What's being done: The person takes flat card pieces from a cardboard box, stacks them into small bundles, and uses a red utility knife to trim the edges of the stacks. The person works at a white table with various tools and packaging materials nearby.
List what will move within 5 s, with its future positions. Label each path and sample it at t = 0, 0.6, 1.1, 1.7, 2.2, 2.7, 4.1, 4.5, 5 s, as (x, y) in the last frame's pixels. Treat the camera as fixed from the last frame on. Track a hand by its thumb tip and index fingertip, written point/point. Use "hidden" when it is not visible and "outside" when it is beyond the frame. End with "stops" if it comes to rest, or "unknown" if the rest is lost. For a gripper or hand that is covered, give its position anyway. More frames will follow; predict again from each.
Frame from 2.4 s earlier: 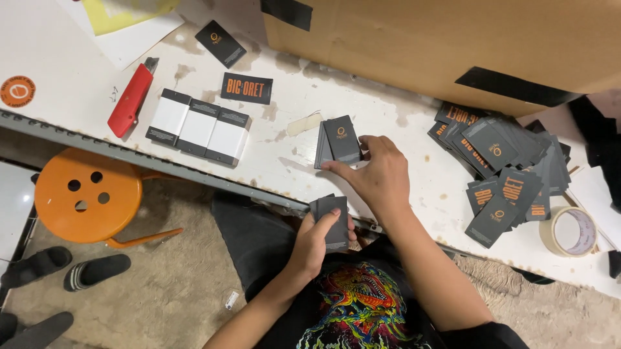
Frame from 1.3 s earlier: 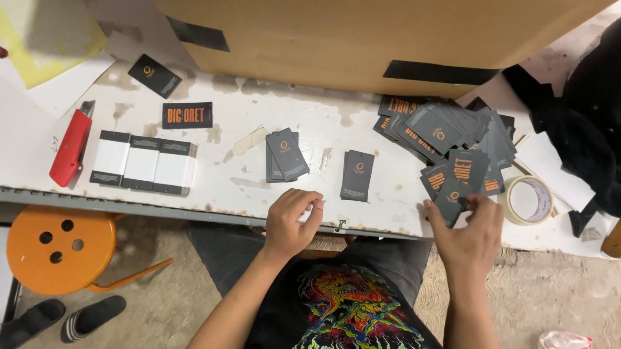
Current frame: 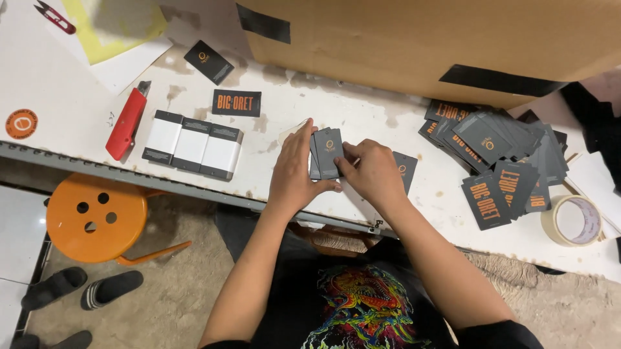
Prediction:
black tag with orange logo: (484, 202) (484, 202) (487, 200) (491, 205) (502, 210) (407, 223) (391, 231) (369, 214) (315, 157)
left hand: (342, 190)/(309, 121) (351, 187)/(306, 140) (341, 151)/(307, 141) (338, 157)/(307, 139) (384, 195)/(373, 169) (401, 225)/(413, 230) (384, 208)/(379, 238) (353, 241)/(371, 198) (295, 178)/(293, 170)
right hand: (342, 160)/(345, 147) (353, 168)/(345, 158) (499, 212)/(509, 203) (503, 222)/(518, 218) (516, 227)/(522, 232) (400, 260)/(418, 234) (392, 256)/(419, 244) (368, 241)/(398, 221) (318, 189)/(333, 158)

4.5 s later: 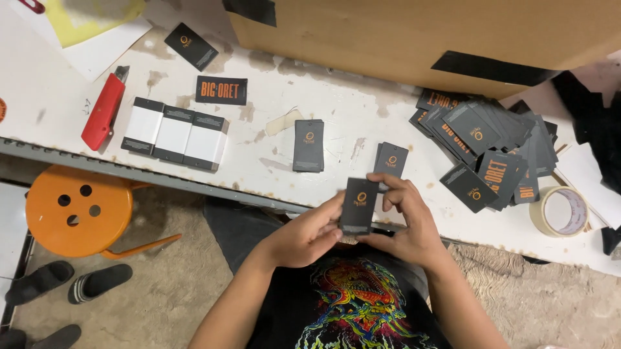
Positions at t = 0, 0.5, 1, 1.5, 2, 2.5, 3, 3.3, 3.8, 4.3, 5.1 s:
black tag with orange logo: (358, 207) (303, 148) (309, 145) (308, 147) (320, 147) (403, 180) (394, 169) stops
black tag with orange logo: (468, 188) (468, 188) (468, 188) (468, 188) (468, 188) (468, 188) (466, 189) (465, 189) (442, 185) (417, 184) (425, 187)
left hand: (342, 234)/(361, 190) (283, 169)/(282, 161) (290, 172)/(293, 165) (292, 174)/(292, 167) (292, 174)/(292, 167) (292, 176)/(292, 168) (292, 176)/(292, 168) (295, 176)/(297, 168) (325, 179)/(326, 171) (369, 194)/(376, 182) (371, 198)/(376, 184)
right hand: (357, 234)/(388, 214) (306, 181)/(322, 148) (316, 183)/(329, 149) (315, 180)/(324, 146) (327, 176)/(345, 153) (399, 205)/(430, 195) (413, 190)/(439, 182) (452, 205)/(474, 185) (424, 199)/(447, 177) (395, 201)/(422, 183) (400, 198)/(420, 184)

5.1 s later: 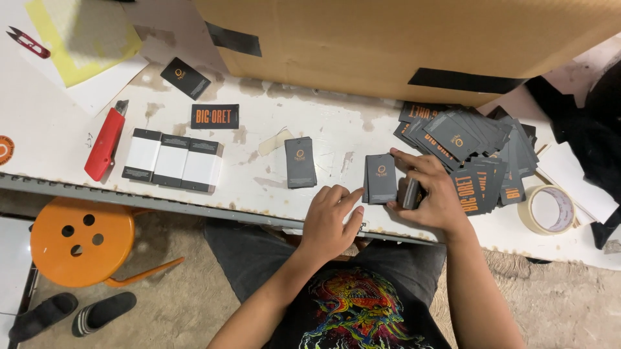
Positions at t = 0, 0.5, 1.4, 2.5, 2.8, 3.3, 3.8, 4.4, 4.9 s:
black tag with orange logo: (381, 178) (330, 178) (300, 163) stops
black tag with orange logo: (411, 193) (353, 200) (401, 205) (385, 197) (383, 197) (389, 211) (384, 213) (378, 210) (374, 209)
left hand: (360, 207)/(364, 193) (323, 197)/(318, 188) (331, 187)/(311, 164) (380, 211)/(385, 209) (371, 207)/(384, 219) (365, 206)/(385, 224) (379, 213)/(382, 201) (371, 203)/(369, 199) (363, 200)/(362, 195)
right hand: (388, 205)/(406, 191) (342, 210)/(360, 187) (442, 192)/(367, 180) (388, 206)/(394, 190) (389, 205)/(396, 178) (396, 232)/(382, 204) (383, 214)/(378, 205) (385, 218)/(380, 209) (402, 221)/(404, 207)

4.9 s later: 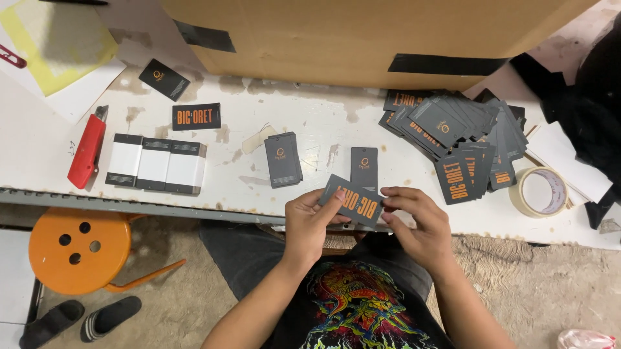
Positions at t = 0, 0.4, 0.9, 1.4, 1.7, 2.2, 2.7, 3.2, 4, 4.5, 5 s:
black tag with orange logo: (351, 202) (354, 206) (370, 225) (371, 169) (364, 168) stops
black tag with orange logo: (454, 180) (454, 180) (454, 180) (454, 180) (454, 180) (454, 180) (449, 179) (460, 180) (406, 223) (379, 220) (379, 216)
left hand: (344, 193)/(344, 188) (347, 200)/(349, 193) (363, 210)/(361, 195) (354, 182)/(348, 167) (352, 183)/(348, 170) (351, 185)/(348, 171) (356, 187)/(346, 174) (352, 193)/(347, 179) (390, 239)/(384, 213) (369, 201)/(369, 192) (375, 210)/(372, 186)
right hand: (384, 212)/(385, 198) (384, 216)/(379, 221) (381, 221)/(380, 216) (384, 162)/(385, 163) (377, 162)/(380, 161) (375, 164)/(380, 161) (438, 168)/(448, 163) (470, 189)/(487, 189) (409, 200)/(410, 216) (388, 246)/(395, 213) (375, 245)/(395, 224)

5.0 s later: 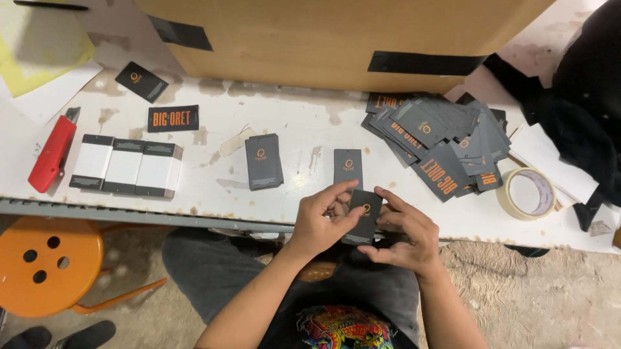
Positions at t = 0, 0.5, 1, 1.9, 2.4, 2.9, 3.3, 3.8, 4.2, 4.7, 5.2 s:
black tag with orange logo: (362, 217) (366, 238) (375, 236) (345, 173) stops
black tag with barcode sticker: (441, 174) (441, 174) (441, 174) (441, 174) (441, 174) (434, 171) (441, 182) (357, 219) (355, 211) (362, 216) (366, 206)
left hand: (358, 211)/(354, 184) (360, 205)/(356, 236) (338, 278)/(372, 224) (317, 182)/(329, 169) (320, 184)/(332, 171) (321, 184)/(331, 171) (321, 185)/(331, 172) (353, 231)/(346, 240) (342, 223)/(346, 231) (361, 238)/(370, 245) (339, 228)/(345, 260)
right hand: (358, 247)/(379, 224) (354, 266)/(389, 256) (373, 266)/(405, 245) (349, 201)/(360, 174) (348, 202)/(359, 170) (409, 184)/(428, 179) (449, 197)/(449, 192) (376, 208)/(378, 188) (381, 212)/(389, 193) (383, 213)/(384, 194) (358, 236)/(374, 177)

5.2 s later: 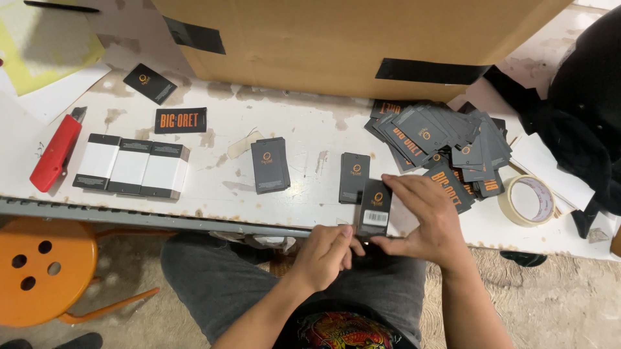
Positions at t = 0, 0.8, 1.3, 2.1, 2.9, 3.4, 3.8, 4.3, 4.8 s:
red utility knife: (56, 151) (56, 151) (56, 151) (56, 151) (56, 151) (56, 151) (59, 151) (39, 152) outside
black tag with barcode sticker: (375, 208) (320, 250) (324, 251) (287, 248) (168, 240) outside (33, 177) (9, 193) outside
left hand: (350, 228)/(354, 261) (331, 259)/(346, 249) (342, 255)/(349, 252) (308, 251)/(315, 247) (193, 225)/(197, 222) (19, 178)/outside (65, 173)/(45, 183) (59, 174)/(35, 183) (15, 201)/outside
right hand: (368, 236)/(385, 178) (449, 211)/(442, 209) (525, 182)/(520, 180) (330, 243)/(331, 245) (333, 235)/(332, 235) (332, 240)/(334, 235) (336, 238)/(337, 234) (198, 245)/(194, 222) (56, 192)/(59, 180)

